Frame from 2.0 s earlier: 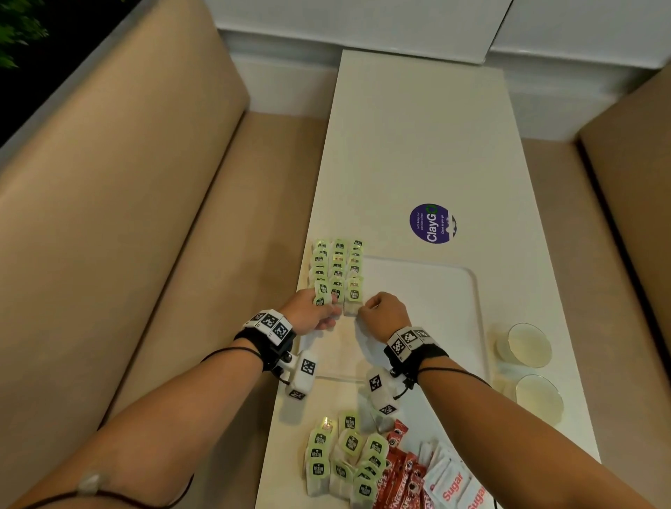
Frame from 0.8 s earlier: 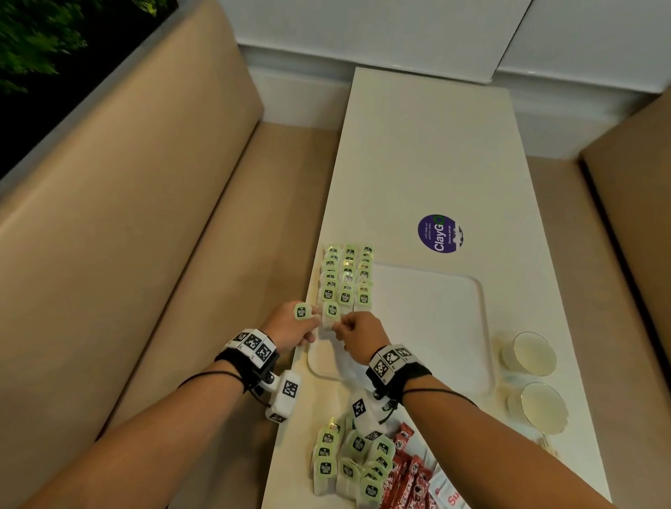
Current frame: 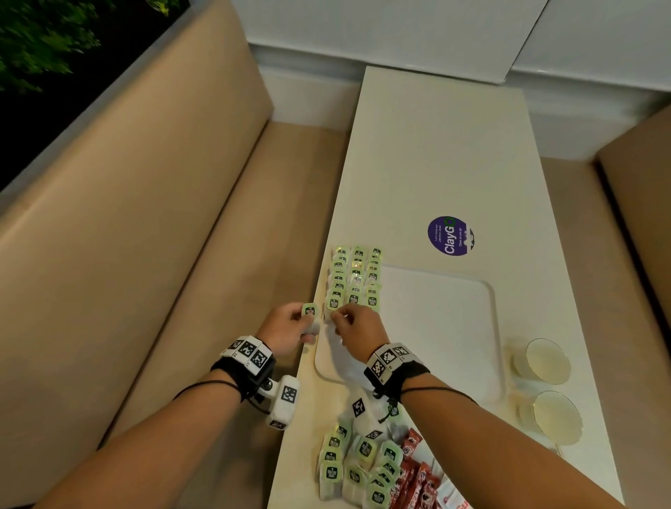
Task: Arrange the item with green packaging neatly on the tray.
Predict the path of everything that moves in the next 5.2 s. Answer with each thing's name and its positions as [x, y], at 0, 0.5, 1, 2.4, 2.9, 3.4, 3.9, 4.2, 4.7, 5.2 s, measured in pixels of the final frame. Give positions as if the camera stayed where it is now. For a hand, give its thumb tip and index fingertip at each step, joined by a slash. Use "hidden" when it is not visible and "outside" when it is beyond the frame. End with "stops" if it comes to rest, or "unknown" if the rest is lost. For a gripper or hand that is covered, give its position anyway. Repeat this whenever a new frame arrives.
green-labelled sachet: [309, 313] [348, 305] stops
green-labelled sachet: hidden hidden hidden hidden hidden hidden [395, 438] [370, 412] [366, 379] [359, 371]
left hand: [312, 315]/[319, 314] [324, 311]/[325, 309] [327, 308]/[326, 302] [351, 445]/[341, 417] [343, 460]/[346, 431] [354, 450]/[347, 443] [367, 405]/[376, 402] [373, 385]/[386, 401] [365, 397]/[373, 381] [356, 380]/[354, 364]
right hand: [334, 311]/[333, 322] [352, 317]/[354, 333] [358, 323]/[369, 336] [380, 479]/[402, 456] [385, 475]/[391, 446] [391, 464]/[387, 437] [395, 444]/[390, 441] [377, 409]/[373, 407] [372, 379]/[365, 364] [369, 374]/[369, 382]

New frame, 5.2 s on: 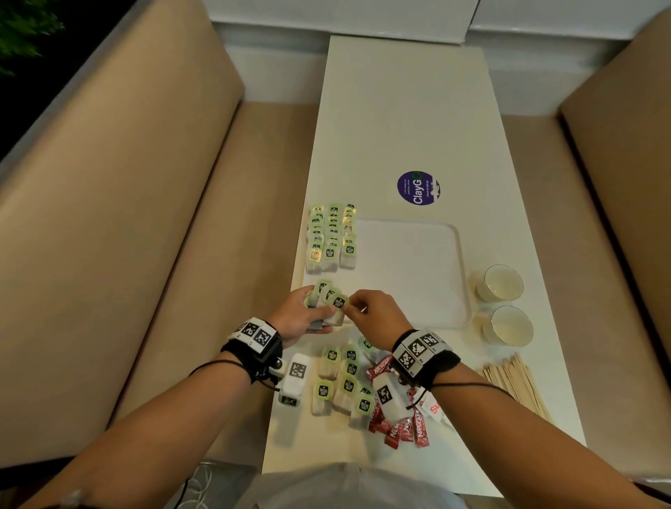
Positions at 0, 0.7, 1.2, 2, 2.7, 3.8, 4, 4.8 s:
green-labelled sachet: [338, 303] [348, 271] [350, 257] [349, 256] [347, 251] stops
green-labelled sachet: [330, 297] [319, 275] [324, 242] [318, 251] [316, 262] [311, 264] [310, 264] [312, 259]
green-labelled sachet: [323, 291] [310, 272] [317, 239] [309, 249] [301, 260] [282, 272] [288, 273] [315, 269]
left hand: [335, 309]/[333, 297] [326, 281]/[327, 273] [326, 247]/[327, 235] [322, 256]/[326, 252] [318, 264]/[321, 260] [290, 281]/[296, 271] [300, 283]/[302, 271] [314, 277]/[313, 274]
right hand: [346, 303]/[347, 311] [350, 282]/[356, 294] [355, 270]/[360, 282] [348, 263]/[354, 256] [343, 259]/[345, 257] [318, 273]/[323, 282] [317, 272]/[324, 278] [318, 262]/[321, 266]

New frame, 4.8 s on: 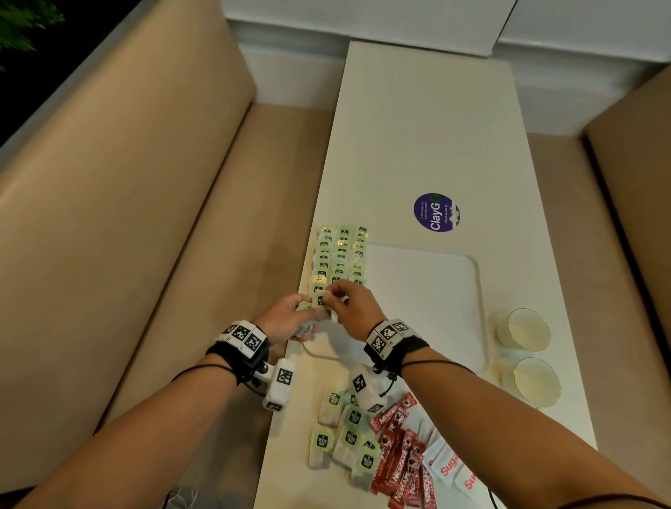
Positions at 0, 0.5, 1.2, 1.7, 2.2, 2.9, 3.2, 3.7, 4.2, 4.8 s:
green-labelled sachet: [321, 301] [335, 293] stops
green-labelled sachet: [304, 306] [310, 306] [306, 304] [315, 300] [344, 297] [356, 295] stops
green-labelled sachet: hidden hidden hidden [301, 301] [311, 305] [315, 303] stops
left hand: [320, 310]/[319, 306] [317, 310]/[322, 307] [310, 312]/[310, 306] [313, 304]/[313, 294] [311, 305]/[320, 301] [314, 303]/[322, 293] [318, 302]/[325, 293] [303, 304]/[306, 297] [297, 345]/[301, 344] [323, 386]/[320, 375]
right hand: [325, 294]/[327, 299] [339, 300]/[343, 312] [340, 301]/[341, 308] [331, 292]/[332, 307] [351, 306]/[350, 310] [359, 304]/[367, 308] [334, 309]/[335, 310] [324, 311]/[328, 326] [322, 308]/[327, 320] [347, 368]/[352, 369]

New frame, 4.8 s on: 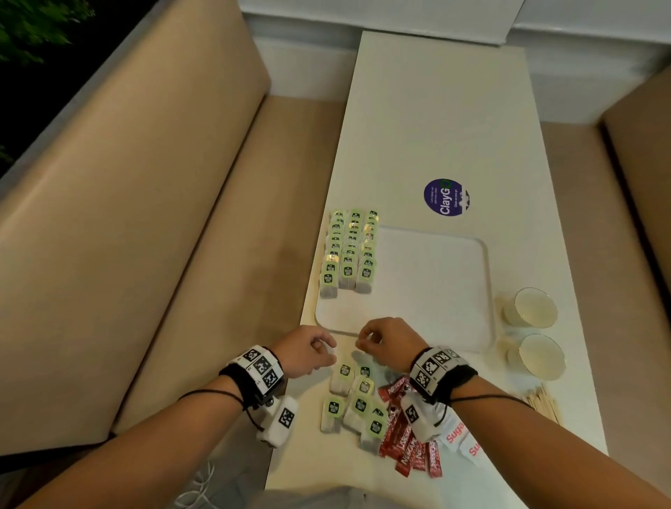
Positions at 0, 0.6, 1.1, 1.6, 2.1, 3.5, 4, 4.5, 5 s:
green-labelled sachet: hidden [365, 372] [365, 372] [365, 372] [365, 372] [365, 372] [368, 367] [371, 363] [356, 347]
green-labelled sachet: [365, 373] [384, 363] [383, 365] [375, 360] [365, 365] [335, 350] [341, 351] [341, 346] [335, 342]
left hand: [334, 357]/[332, 347] [341, 382]/[345, 358] [342, 383]/[344, 369] [341, 378]/[347, 367] [347, 367]/[342, 366] [345, 368]/[350, 361] [356, 371]/[345, 366] [335, 355]/[349, 352] [355, 352]/[353, 351]
right hand: [357, 340]/[362, 342] [385, 377]/[382, 343] [385, 377]/[401, 376] [379, 369]/[390, 376] [368, 374]/[383, 382] [370, 383]/[384, 384] [365, 352]/[361, 351] [362, 370]/[375, 358] [360, 352]/[361, 349]

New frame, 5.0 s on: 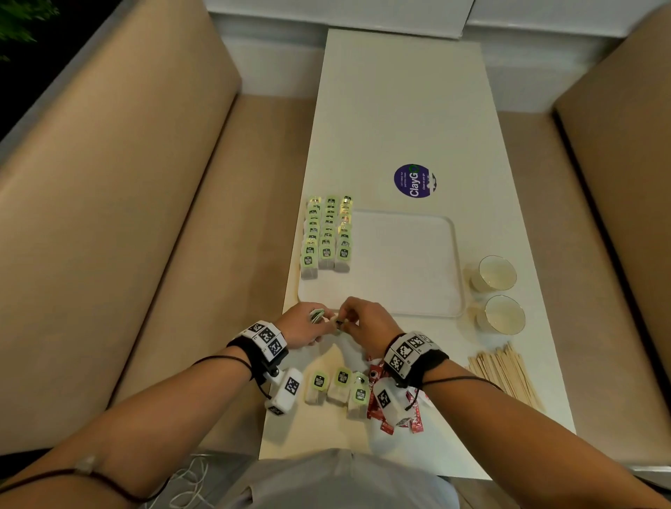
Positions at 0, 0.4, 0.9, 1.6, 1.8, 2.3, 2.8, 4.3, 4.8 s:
green-labelled sachet: [338, 319] [331, 297] [332, 266] [327, 261] stops
green-labelled sachet: [318, 316] [310, 296] [294, 269] [290, 256] [292, 254] [313, 262] [316, 270] [321, 272] [316, 262]
green-labelled sachet: hidden hidden hidden hidden hidden [301, 254] [306, 253] [305, 269] [294, 267]
left hand: [337, 324]/[334, 323] [327, 298]/[326, 303] [309, 271]/[307, 269] [302, 262]/[301, 263] [307, 253]/[301, 257] [306, 272]/[316, 257] [324, 262]/[321, 258] [322, 274]/[321, 276] [311, 271]/[310, 275]
right hand: [342, 324]/[342, 321] [333, 299]/[338, 300] [336, 274]/[341, 286] [330, 268]/[339, 276] [333, 264]/[340, 274] [312, 265]/[321, 267] [325, 264]/[330, 274] [328, 270]/[330, 278] [317, 271]/[327, 283]

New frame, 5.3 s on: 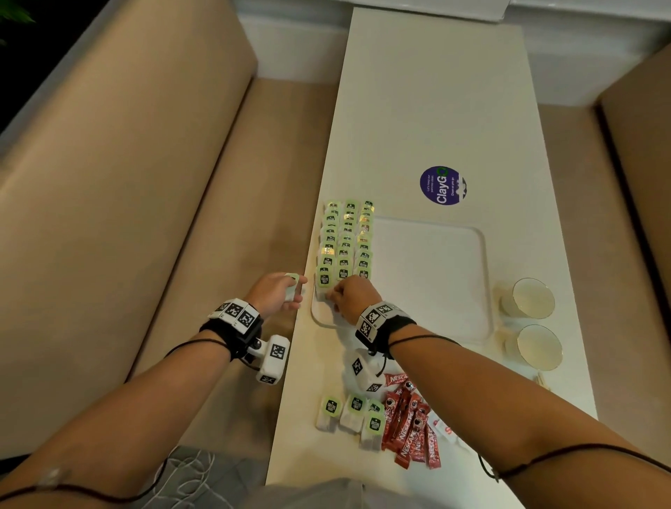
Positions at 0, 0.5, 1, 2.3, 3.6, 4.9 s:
green-labelled sachet: [292, 283] [306, 286] [340, 278] [343, 284] stops
green-labelled sachet: [329, 410] [329, 410] [329, 410] [329, 410] [325, 366] [315, 302]
green-labelled sachet: [354, 409] [354, 409] [354, 409] [354, 409] [344, 353] [333, 298]
green-labelled sachet: [373, 428] [373, 428] [373, 428] [373, 428] [370, 380] [364, 299]
green-labelled sachet: [375, 408] [375, 408] [375, 408] [375, 408] [376, 366] hidden
left hand: [291, 280]/[305, 283] [307, 292]/[310, 284] [327, 287]/[323, 279] [340, 380]/[336, 368] [344, 356]/[331, 362] [330, 308]/[335, 303]
right hand: [326, 294]/[334, 306] [324, 288]/[335, 303] [343, 289]/[348, 303] [360, 382]/[361, 368] [370, 383]/[361, 363] [360, 307]/[376, 321]

